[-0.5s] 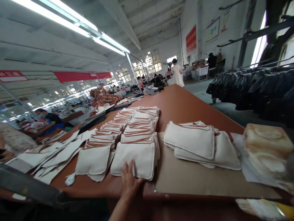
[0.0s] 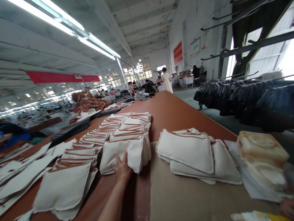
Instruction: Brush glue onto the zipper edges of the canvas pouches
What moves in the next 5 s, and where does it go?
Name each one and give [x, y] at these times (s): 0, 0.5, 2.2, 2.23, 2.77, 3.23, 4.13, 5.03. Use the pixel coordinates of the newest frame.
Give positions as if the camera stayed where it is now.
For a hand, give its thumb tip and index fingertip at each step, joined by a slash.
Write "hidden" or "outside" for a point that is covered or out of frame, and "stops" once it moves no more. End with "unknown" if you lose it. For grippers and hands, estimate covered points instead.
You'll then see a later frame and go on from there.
cream canvas pouch with brown zipper: [185, 151] [185, 151] [216, 216] [218, 219] outside outside [194, 207] [199, 218]
row of stacked canvas pouches: [132, 130] [140, 125] stops
left hand: [128, 166]/[126, 153] [142, 146]/[141, 145] [248, 207]/[241, 211] [253, 212]/[246, 216] outside outside [215, 171]/[201, 174] [201, 189]/[201, 191]

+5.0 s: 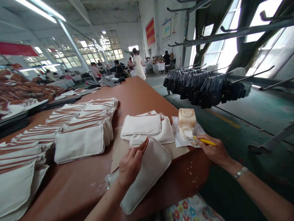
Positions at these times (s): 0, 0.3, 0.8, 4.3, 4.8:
yellow-handled glue brush: [201, 140] [206, 136] [197, 139] hidden [220, 137]
cream canvas pouch with brown zipper: [142, 173] [143, 171] [143, 174] [76, 150] [76, 150]
cream canvas pouch with brown zipper: [141, 125] [141, 125] [141, 125] [141, 123] [152, 155]
left hand: [142, 154]/[142, 155] [145, 143]/[143, 145] [156, 148]/[156, 145] [152, 116]/[152, 114] [161, 133]/[160, 134]
right hand: [197, 141]/[195, 139] [204, 132]/[205, 134] [196, 133]/[197, 136] unknown

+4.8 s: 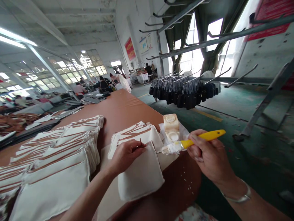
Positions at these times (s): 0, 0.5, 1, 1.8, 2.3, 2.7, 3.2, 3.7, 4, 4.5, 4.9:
yellow-handled glue brush: [191, 142] [192, 155] [189, 154] [235, 169] [227, 158] [198, 164] [177, 153] [177, 156] [186, 148] [196, 164] [188, 172]
cream canvas pouch with brown zipper: [139, 174] [152, 213] [147, 218] [146, 189] [124, 204] [130, 196] [139, 201] outside outside [135, 196] outside
left hand: [144, 147]/[144, 148] [152, 174]/[154, 175] [150, 196]/[151, 195] [157, 192]/[149, 189] [89, 184]/[101, 175] [127, 157]/[124, 166] [143, 173]/[146, 167] [155, 188]/[158, 188] [157, 193]/[159, 196] [158, 199]/[151, 202] outside
right hand: [192, 136]/[193, 142] [183, 149]/[182, 155] [188, 147]/[186, 151] [234, 155]/[237, 165] [223, 148]/[235, 163] [196, 156]/[199, 162] [174, 146]/[177, 148] [174, 148]/[175, 153] [179, 143]/[181, 147] [188, 155]/[192, 160] [183, 164]/[185, 165]

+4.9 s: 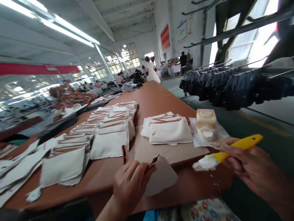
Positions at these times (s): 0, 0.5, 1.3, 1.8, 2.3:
yellow-handled glue brush: [226, 154] [226, 154] [225, 154] [242, 148] [240, 133]
cream canvas pouch with brown zipper: [154, 175] [88, 171] [115, 137] stops
cream canvas pouch with brown zipper: [170, 131] [170, 131] [169, 128] [174, 128] [186, 157]
left hand: [153, 170]/[150, 170] [115, 149]/[109, 152] [178, 120]/[173, 120] [180, 122]/[181, 119] [197, 142]/[193, 147]

